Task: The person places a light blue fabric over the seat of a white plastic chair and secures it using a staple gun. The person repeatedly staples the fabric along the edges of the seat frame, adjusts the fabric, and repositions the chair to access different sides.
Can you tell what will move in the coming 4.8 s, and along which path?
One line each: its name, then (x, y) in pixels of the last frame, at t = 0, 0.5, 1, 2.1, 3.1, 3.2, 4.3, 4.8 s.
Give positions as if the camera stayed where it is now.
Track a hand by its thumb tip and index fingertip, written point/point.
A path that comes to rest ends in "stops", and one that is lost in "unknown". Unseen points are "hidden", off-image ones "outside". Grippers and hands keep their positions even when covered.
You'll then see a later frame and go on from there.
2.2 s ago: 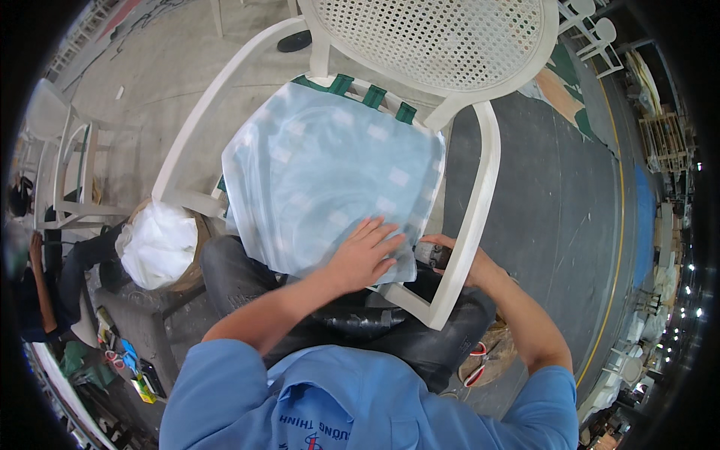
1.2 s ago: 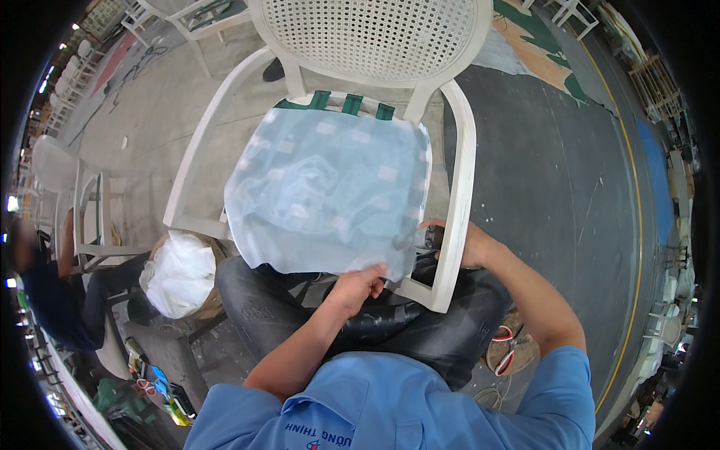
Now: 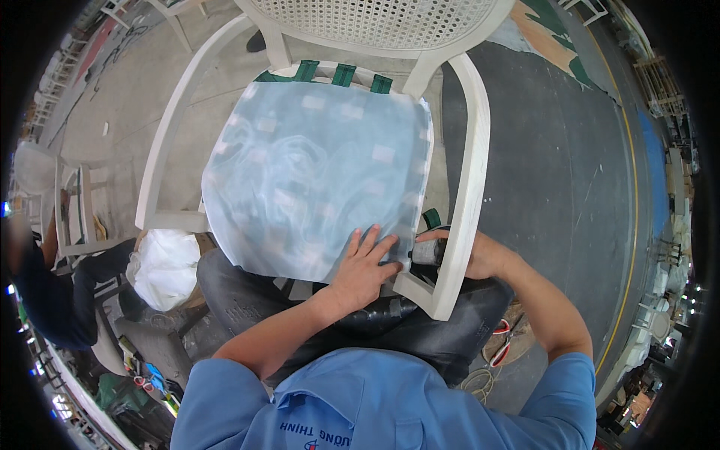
grey pneumatic staple gun: (426, 253) (425, 268) (429, 261) (651, 310) (543, 320) (540, 323) (489, 258) (481, 245)
light blue fabric: (319, 180) (319, 179) (321, 175) (326, 166) (362, 148) (373, 152) (366, 151) (363, 151)
white cane-back armchair: (336, 112) (336, 112) (336, 112) (359, 89) (357, 71) (372, 78) (363, 79) (363, 79)
left hand: (377, 274)/(399, 267) (378, 273)/(398, 266) (373, 271)/(397, 255) (323, 247)/(328, 257) (403, 200)/(413, 206) (409, 216)/(416, 224) (438, 245)/(459, 221) (442, 241)/(459, 220)
right hand: (442, 270)/(421, 240) (436, 278)/(412, 252) (441, 275)/(417, 246) (644, 309)/(662, 300) (554, 313)/(550, 303) (540, 317)/(538, 306) (475, 249)/(482, 240) (467, 232)/(475, 228)

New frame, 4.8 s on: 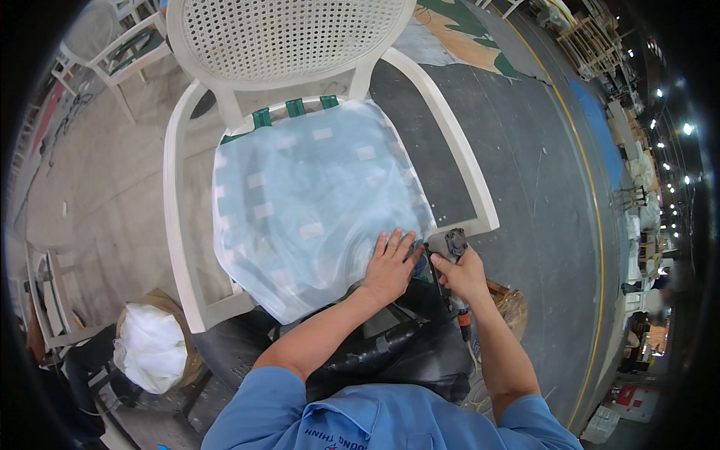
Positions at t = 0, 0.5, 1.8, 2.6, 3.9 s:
grey pneumatic staple gun: (449, 263) (457, 259) (438, 248) (429, 263) (398, 273)
light blue fabric: (318, 204) (316, 203) (331, 194) (323, 200) (306, 205)
left hand: (411, 269)/(422, 246) (409, 270)/(423, 248) (277, 223)/(266, 198) (386, 272)/(389, 238) (327, 294)/(337, 268)
right hand: (433, 256)/(439, 249) (441, 257)/(447, 249) (425, 262)/(438, 237) (412, 265)/(418, 256) (380, 278)/(390, 258)

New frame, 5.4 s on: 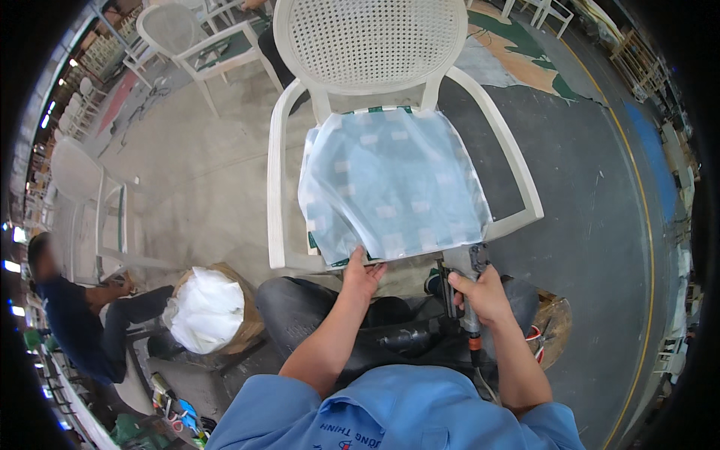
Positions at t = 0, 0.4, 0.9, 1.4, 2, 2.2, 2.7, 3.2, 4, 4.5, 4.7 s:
grey pneumatic staple gun: (464, 274) (472, 272) (463, 277) (458, 277) (423, 273) (418, 276) (423, 276) (413, 278) (410, 280) (398, 281) (395, 283)
light blue fabric: (394, 183) (410, 194) (411, 192) (407, 190) (401, 193) (398, 194) (398, 194) (396, 192) (394, 191) stops
left hand: (359, 242)/(367, 250) (412, 289)/(413, 290) (338, 266)/(349, 255) (344, 268)/(351, 261) (322, 269)/(337, 269) (339, 262)/(360, 264) (369, 279)/(393, 256) stops
right hand: (450, 274)/(452, 270) (462, 274)/(464, 265) (451, 283)/(455, 272) (446, 282)/(451, 274) (408, 278)/(412, 274) (403, 281)/(410, 277) (408, 281)/(416, 275) (396, 286)/(409, 264) (394, 286)/(405, 266) (382, 292)/(392, 271) (380, 292)/(392, 271)

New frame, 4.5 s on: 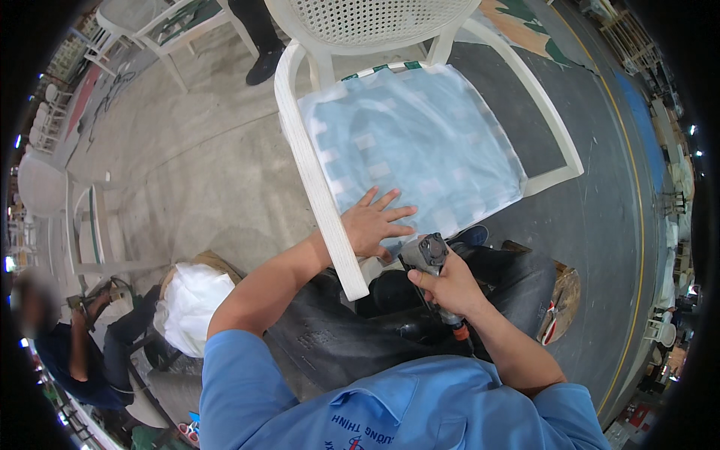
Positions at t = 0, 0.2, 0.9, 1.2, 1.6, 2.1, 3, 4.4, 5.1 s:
grey pneumatic staple gun: (425, 260) (421, 262) (423, 256) (409, 258) (413, 264) (404, 273) (589, 262) (571, 313) (581, 303)
light blue fabric: (412, 153) (410, 154) (410, 155) (409, 154) (408, 156) (407, 156) (413, 156) (425, 160) (420, 163)
white cane-back armchair: (393, 97) (393, 97) (393, 97) (393, 97) (393, 97) (393, 97) (407, 86) (408, 95) (399, 90)
left hand: (384, 263)/(413, 231) (384, 262)/(413, 231) (374, 247)/(391, 233) (363, 248)/(373, 256) (361, 254)/(377, 260) (363, 255)/(377, 259) (334, 201)/(338, 182) (296, 135)/(291, 133) (328, 118)/(320, 123)
right hand: (410, 275)/(416, 248) (407, 275)/(415, 248) (410, 275)/(410, 242) (406, 284)/(402, 249) (416, 286)/(398, 248) (422, 283)/(386, 258) (567, 259)/(564, 246) (585, 274)/(589, 268) (403, 278)/(396, 271)

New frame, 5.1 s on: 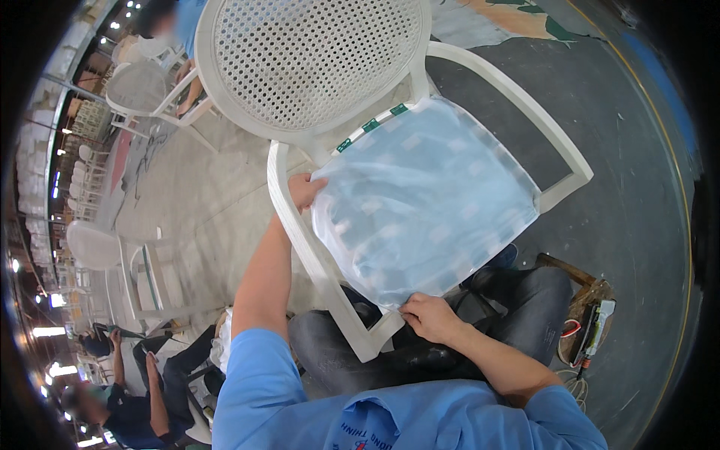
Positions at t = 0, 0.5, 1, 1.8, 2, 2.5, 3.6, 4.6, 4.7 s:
light blue fabric: (422, 202) (419, 200) (422, 198) (432, 201) (427, 200) (434, 194) (424, 196) (440, 194) (443, 193)
left hand: (327, 181)/(323, 184) (322, 184)/(318, 186) (308, 165)/(306, 168) (316, 150)/(336, 138) (314, 145)/(329, 135) (309, 170)/(313, 174) (315, 165)/(328, 155) (340, 175)/(357, 169) (342, 174)/(359, 167)
right hand: (406, 317)/(401, 311) (408, 314)/(410, 310) (412, 313)/(408, 307) (409, 313)/(409, 308) (398, 272)/(407, 266) (385, 242)/(386, 233) (391, 276)/(388, 259) (386, 274)/(399, 268) (388, 273)/(401, 267)

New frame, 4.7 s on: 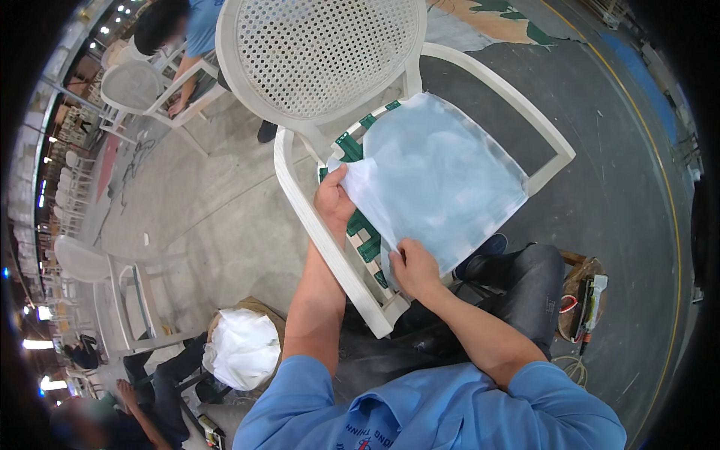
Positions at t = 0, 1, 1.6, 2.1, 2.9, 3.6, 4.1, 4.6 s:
light blue fabric: (435, 183) (423, 182) (425, 183) (430, 184) (420, 184) stops
left hand: (342, 164)/(358, 158) (338, 177)/(346, 171) (327, 170)/(333, 173) (328, 167)/(332, 168) (320, 168)/(324, 173) (319, 175)/(315, 184) stops
right hand: (388, 259)/(400, 253) (402, 286)/(395, 246) (394, 280)/(397, 274) (397, 283)/(400, 278) (394, 286)/(397, 282) stops

